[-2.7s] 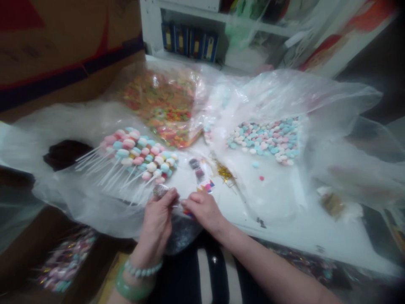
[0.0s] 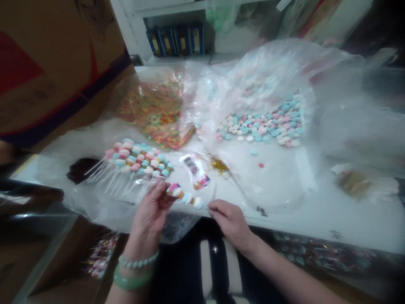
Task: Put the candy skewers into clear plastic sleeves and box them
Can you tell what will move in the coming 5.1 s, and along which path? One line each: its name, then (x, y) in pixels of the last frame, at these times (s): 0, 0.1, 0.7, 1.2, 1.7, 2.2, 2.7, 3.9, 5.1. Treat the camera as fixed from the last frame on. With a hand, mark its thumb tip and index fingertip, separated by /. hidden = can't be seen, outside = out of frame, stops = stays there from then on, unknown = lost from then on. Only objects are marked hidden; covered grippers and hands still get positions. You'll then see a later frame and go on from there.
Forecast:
clear printed plastic sleeve: (161, 186) (162, 186) (167, 188) (167, 187) (174, 185) (173, 187) (172, 187) (163, 189) (172, 189)
pastel candy skewer: (186, 197) (186, 197) (187, 200) (186, 199) (187, 195) (187, 196) (188, 196) (179, 204) (189, 198)
left hand: (165, 183)/(163, 183) (163, 184)/(163, 183) (174, 188)/(176, 185) (177, 190)/(178, 187) (184, 190)/(187, 188) (174, 182)/(182, 184) (178, 182)/(185, 186) (164, 176)/(169, 181) (178, 178)/(186, 190)
right hand: (212, 211)/(208, 217) (212, 212)/(208, 218) (211, 215)/(209, 222) (205, 213)/(205, 215) (202, 213)/(204, 218) (201, 212)/(202, 214) (205, 210)/(199, 215) (197, 220)/(198, 222) (207, 210)/(205, 213)

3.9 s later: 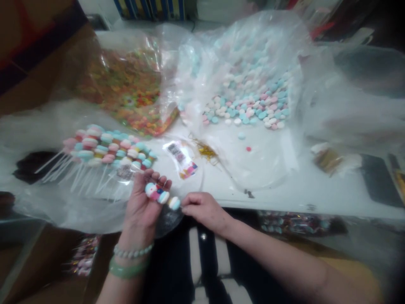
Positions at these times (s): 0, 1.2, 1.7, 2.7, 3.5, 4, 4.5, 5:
clear printed plastic sleeve: (142, 182) (153, 182) (154, 182) (160, 179) (175, 174) (168, 178) (161, 179) (193, 170)
pastel candy skewer: (163, 197) (174, 189) (171, 190) (168, 183) (176, 176) (168, 178) (161, 179) (193, 170)
left hand: (142, 168)/(149, 173) (159, 170)/(170, 182) (162, 172)/(168, 178) (163, 169)/(171, 176) (192, 182)/(188, 183) (185, 178)/(182, 182) (182, 181)/(185, 175) (191, 187)/(189, 195)
right hand: (184, 212)/(184, 214) (194, 200)/(192, 203) (187, 205)/(188, 206) (189, 197)/(189, 201) (193, 192)/(183, 183) (192, 195)/(185, 197) (178, 183)/(179, 198) (188, 180)/(190, 177)

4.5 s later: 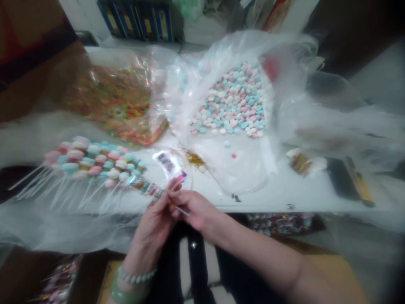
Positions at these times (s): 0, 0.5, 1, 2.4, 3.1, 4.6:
clear printed plastic sleeve: (151, 189) (184, 179) (172, 181) (184, 179) hidden outside
pastel candy skewer: (151, 189) (184, 179) (172, 181) (184, 179) hidden outside
gold twist tie: hidden hidden (203, 170) (173, 194) hidden hidden
left hand: (172, 190)/(175, 184) (181, 196)/(180, 204) (170, 194)/(168, 202) (176, 192)/(174, 205) (168, 212)/(162, 216) (124, 222)/(123, 218)
right hand: (168, 192)/(169, 208) (178, 189)/(180, 186) (205, 176)/(203, 179) (176, 200)/(182, 201) (168, 204)/(172, 216) (180, 170)/(179, 173)

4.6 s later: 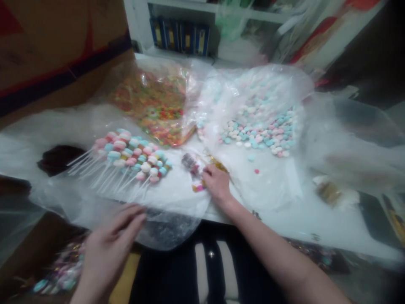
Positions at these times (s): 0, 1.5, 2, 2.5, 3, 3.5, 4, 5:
clear printed plastic sleeve: (192, 167) (173, 187) (143, 196) (103, 208) (145, 184) (160, 178) (165, 178) (166, 180)
pastel candy skewer: (152, 160) (152, 160) (151, 162) (154, 160) (190, 187) (194, 190) (187, 176) (193, 185)
left hand: (158, 212)/(154, 208) (175, 181)/(173, 185) unknown
right hand: (205, 174)/(203, 176) (180, 188)/(180, 194) (132, 185)/(136, 185) (141, 189)/(147, 192) (212, 206)/(209, 213) (225, 208)/(218, 213) (211, 199)/(213, 202) (222, 201)/(215, 202)

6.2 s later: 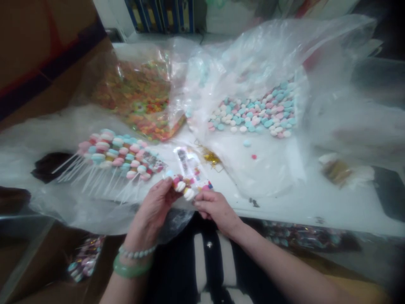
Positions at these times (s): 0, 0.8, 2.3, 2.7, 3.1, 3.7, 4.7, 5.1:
clear printed plastic sleeve: (163, 171) (158, 170) (156, 180) (160, 180) (160, 182) (165, 181) (175, 180) (170, 182)
left hand: (173, 176)/(177, 179) (166, 169)/(169, 166) (155, 165)/(166, 177) (166, 170)/(171, 177) (165, 175)/(170, 178) (171, 177)/(178, 180) (180, 173)/(187, 180) (166, 171)/(173, 171)
right hand: (196, 205)/(198, 211) (194, 202)/(195, 205) (194, 206)/(191, 211) (197, 200)/(197, 206) (197, 202)/(193, 206) (195, 206)/(197, 206) (194, 197)/(196, 202) (193, 197)/(193, 200)

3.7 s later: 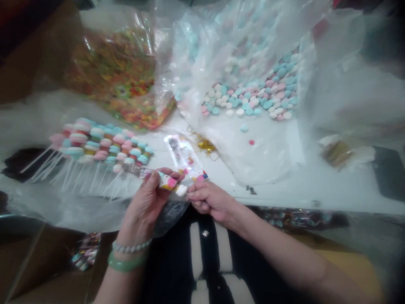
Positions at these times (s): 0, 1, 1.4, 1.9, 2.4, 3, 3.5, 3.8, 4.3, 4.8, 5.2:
clear printed plastic sleeve: (152, 176) (165, 173) (160, 175) (167, 173) (158, 172) (161, 176) (165, 167) (159, 167) (145, 164) (149, 158) (155, 159)
pastel candy skewer: (169, 182) (171, 176) (169, 178) (173, 176) (163, 175) (164, 179) (165, 167) (159, 167) (143, 163) (148, 157) (155, 159)
left hand: (158, 171)/(167, 173) (169, 165)/(179, 172) (154, 164)/(162, 163) (169, 165)/(176, 168) (157, 164)/(165, 166) (158, 164)/(164, 168) (184, 177)/(180, 172) (186, 184)/(182, 181) (164, 162)/(176, 161) (167, 160)/(168, 168) (175, 156)/(179, 152)
right hand: (188, 199)/(190, 199) (186, 190)/(189, 195) (186, 190)/(186, 193) (187, 188)/(191, 189) (183, 196)/(182, 201) (181, 194)/(181, 199) (191, 189)/(184, 191) (186, 188)/(176, 186) (169, 190)/(161, 182) (167, 176)/(173, 179) (170, 168)/(168, 173)

